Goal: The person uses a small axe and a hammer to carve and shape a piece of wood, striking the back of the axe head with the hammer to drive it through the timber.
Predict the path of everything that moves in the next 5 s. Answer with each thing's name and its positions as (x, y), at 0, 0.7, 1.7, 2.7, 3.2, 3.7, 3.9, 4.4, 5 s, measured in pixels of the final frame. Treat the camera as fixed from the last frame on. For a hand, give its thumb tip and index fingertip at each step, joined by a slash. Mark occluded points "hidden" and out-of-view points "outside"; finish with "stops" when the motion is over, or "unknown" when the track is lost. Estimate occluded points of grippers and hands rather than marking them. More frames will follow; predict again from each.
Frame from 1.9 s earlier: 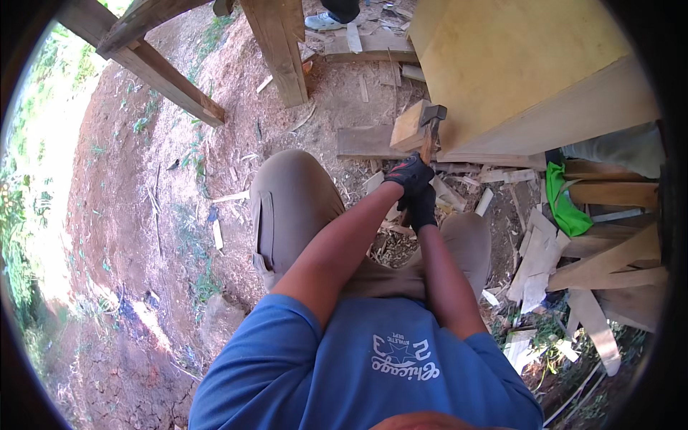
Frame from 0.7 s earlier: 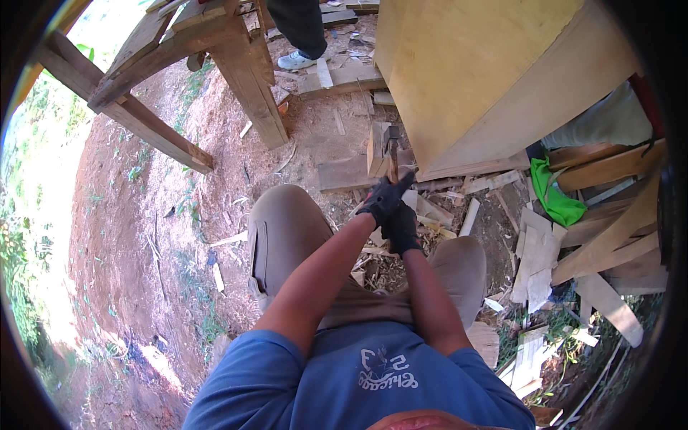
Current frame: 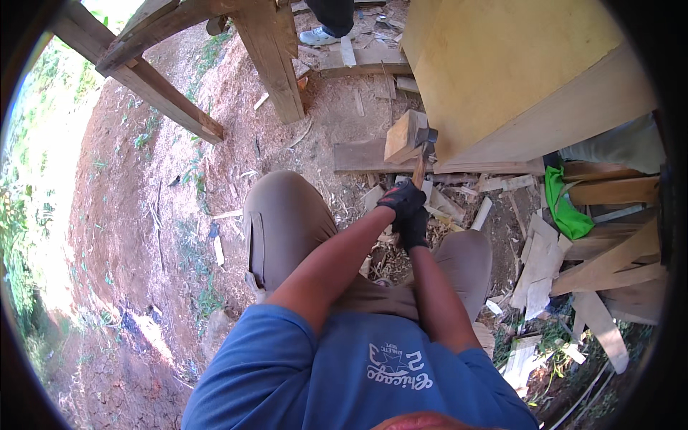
small axe with wooden handle: (420, 166) (420, 154) (481, 177) (414, 149) (423, 148) (419, 168) (417, 167) (422, 160) (409, 172)
left hand: (418, 190)/(413, 186) (435, 182)/(417, 180) (471, 193)/(463, 159) (424, 182)/(411, 176) (431, 180)/(418, 174) (420, 199)/(411, 195) (422, 197)/(412, 193) (428, 174)/(415, 173) (393, 108)/(387, 110)
right hand: (397, 201)/(397, 204) (400, 203)/(402, 208) (429, 181)/(443, 163) (400, 196)/(401, 207) (405, 198)/(413, 196) (400, 207)/(409, 201) (401, 211)/(410, 207) (398, 210)/(400, 216) (386, 214)/(387, 220)

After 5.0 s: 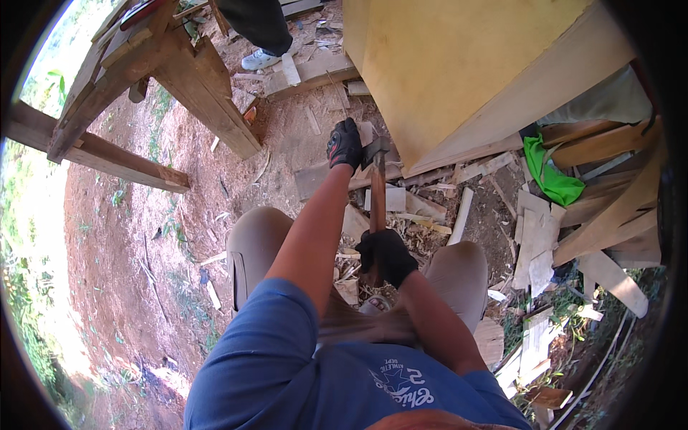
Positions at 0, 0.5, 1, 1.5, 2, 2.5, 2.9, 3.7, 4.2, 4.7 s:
small axe with wooden handle: (378, 191) (391, 195) (397, 184) (390, 191) (384, 188) (405, 173) (506, 217) (393, 183) (413, 191) (398, 181)
short wooden block: (362, 144) (355, 148) (364, 154) (364, 154) (355, 157) (363, 152) (356, 164) (362, 153) (372, 157) (366, 154)
left hand: (352, 122)/(348, 125) (342, 121)/(338, 125) (274, 122)/(268, 127) (237, 117)/(244, 122) (349, 145)/(336, 126) (359, 153)/(350, 144) (200, 111)/(210, 103) (370, 156)/(353, 132) (370, 160)/(361, 156) (367, 154)/(360, 162)
right hand: (362, 240)/(364, 246) (381, 240)/(392, 241) (388, 222)/(398, 224) (387, 217)/(395, 220) (380, 222)/(389, 223) (388, 216)/(392, 228) (419, 203)/(423, 208) (383, 218)/(388, 227) (392, 228)/(395, 243) (384, 222)/(391, 226)

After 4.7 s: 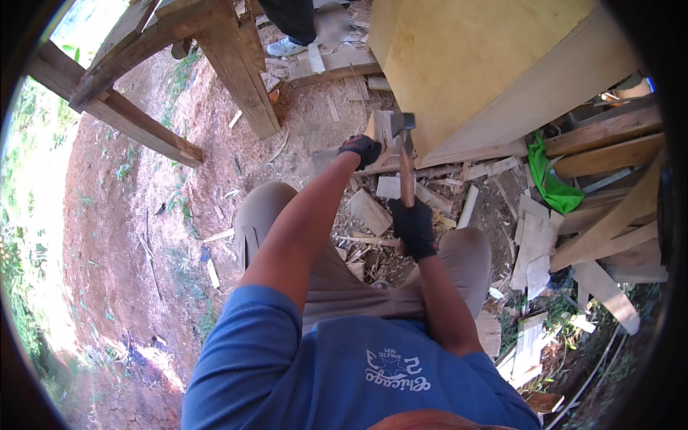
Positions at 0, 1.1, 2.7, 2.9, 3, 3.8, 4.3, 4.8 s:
small axe with wooden handle: (406, 163) (399, 178) (402, 180) (403, 177) (397, 179) (566, 174) (402, 170) (405, 170)
left hand: (376, 140)/(368, 148) (367, 120)/(360, 106) (228, 70)/(235, 62) (248, 72)/(249, 66) (279, 68)/(280, 68) (342, 66)/(347, 64) (271, 60)/(280, 57) (378, 144)/(385, 119)
right hand: (393, 201)/(398, 206) (389, 211)/(393, 221) (390, 212)/(392, 222) (389, 210)/(391, 223) (385, 211)/(388, 224) (467, 163)/(472, 174) (388, 207)/(393, 216) (393, 208)/(396, 221)

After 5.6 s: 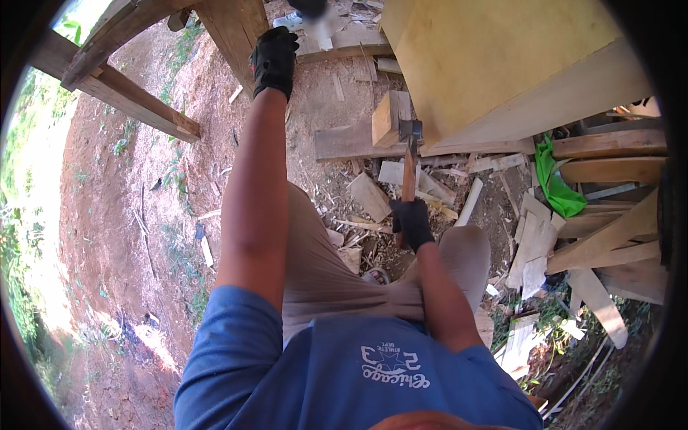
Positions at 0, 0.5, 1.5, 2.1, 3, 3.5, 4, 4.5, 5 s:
small axe with wooden handle: (410, 167) (411, 169) (398, 167) (579, 163) (436, 155) (624, 241) (405, 161) (447, 150) (485, 158)
left hand: (289, 31)/(296, 37) (395, 119)/(398, 93) (352, 53)/(353, 49) (384, 93)/(379, 77) (389, 98)/(383, 88) (385, 91)/(382, 84) (279, 20)/(277, 14) (397, 100)/(393, 87) (320, 21)/(330, 21)
right hand: (389, 204)/(393, 216) (394, 204)/(396, 216) (383, 202)/(387, 213) (484, 151)/(487, 167) (413, 195)/(416, 208) (562, 188)/(568, 195) (388, 194)/(392, 204) (417, 185)/(419, 196) (432, 170)/(433, 183)

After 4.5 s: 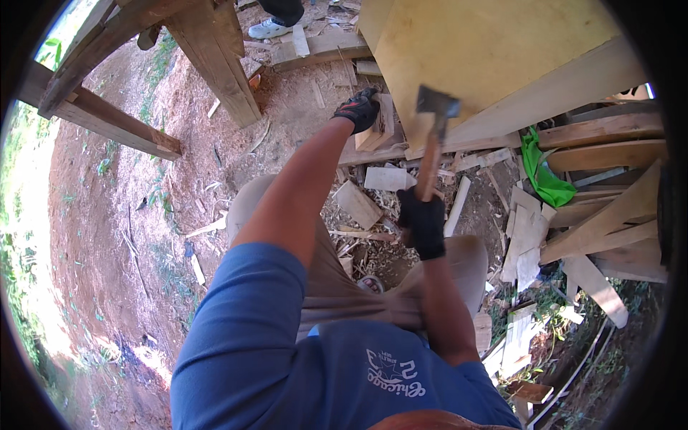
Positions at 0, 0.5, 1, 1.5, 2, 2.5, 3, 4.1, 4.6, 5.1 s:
small axe with wooden handle: (432, 154) (472, 160) (394, 167) (410, 181) (400, 143) (386, 124) (393, 147) (383, 161) (562, 150) (370, 166)
short wooden block: (376, 123) (373, 123) (373, 123) (386, 147) (382, 149) (370, 124) (368, 138) (354, 139) stops
left hand: (377, 104)/(372, 89) (294, 27)/(304, 26) (366, 77)/(360, 70) (374, 133)/(369, 124) (366, 150)/(367, 160) (359, 144)/(350, 141) (364, 152)/(347, 146) (330, 117)/(303, 109) (298, 68)/(289, 77) (302, 84)/(289, 91)
right hand: (403, 192)/(406, 203) (418, 176)/(419, 189) (375, 203)/(378, 216) (391, 214)/(393, 226) (394, 159)/(385, 175) (371, 149)/(374, 157) (381, 172)/(388, 180) (380, 193)/(390, 191) (465, 138)/(469, 135) (369, 194)/(379, 196)

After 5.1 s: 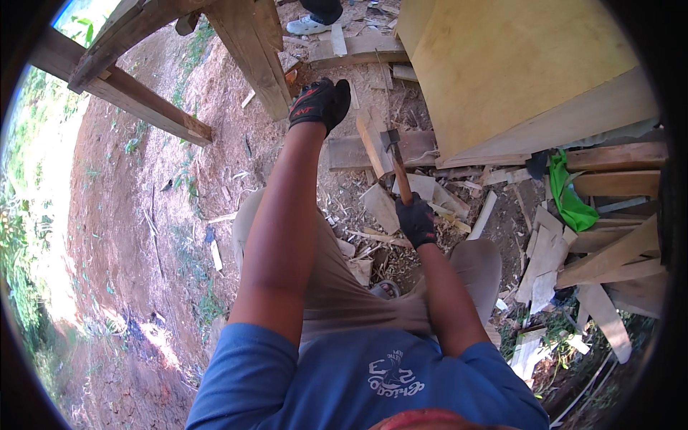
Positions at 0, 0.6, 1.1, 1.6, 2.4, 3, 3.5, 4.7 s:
small axe with wooden handle: (400, 172) (521, 151) (593, 290) (542, 266) (445, 166) (416, 162) (482, 235) (609, 189)
short wooden block: (374, 144) (374, 144) (379, 121) (380, 115) (402, 134) (390, 136) (403, 125) (390, 138)
left hand: (340, 83)/(326, 89) (362, 103)/(343, 104) (397, 141)/(363, 137) (397, 139)/(375, 135) (272, 30)/(260, 44) (405, 100)/(387, 88) (407, 125)/(377, 109) (278, 67)/(262, 63)
right hand: (396, 200)/(405, 202) (474, 176)/(474, 187) (543, 278)/(551, 279) (495, 280)/(506, 280) (417, 193)/(427, 195) (401, 190)/(402, 197) (446, 249)/(440, 262) (529, 144)/(526, 151)

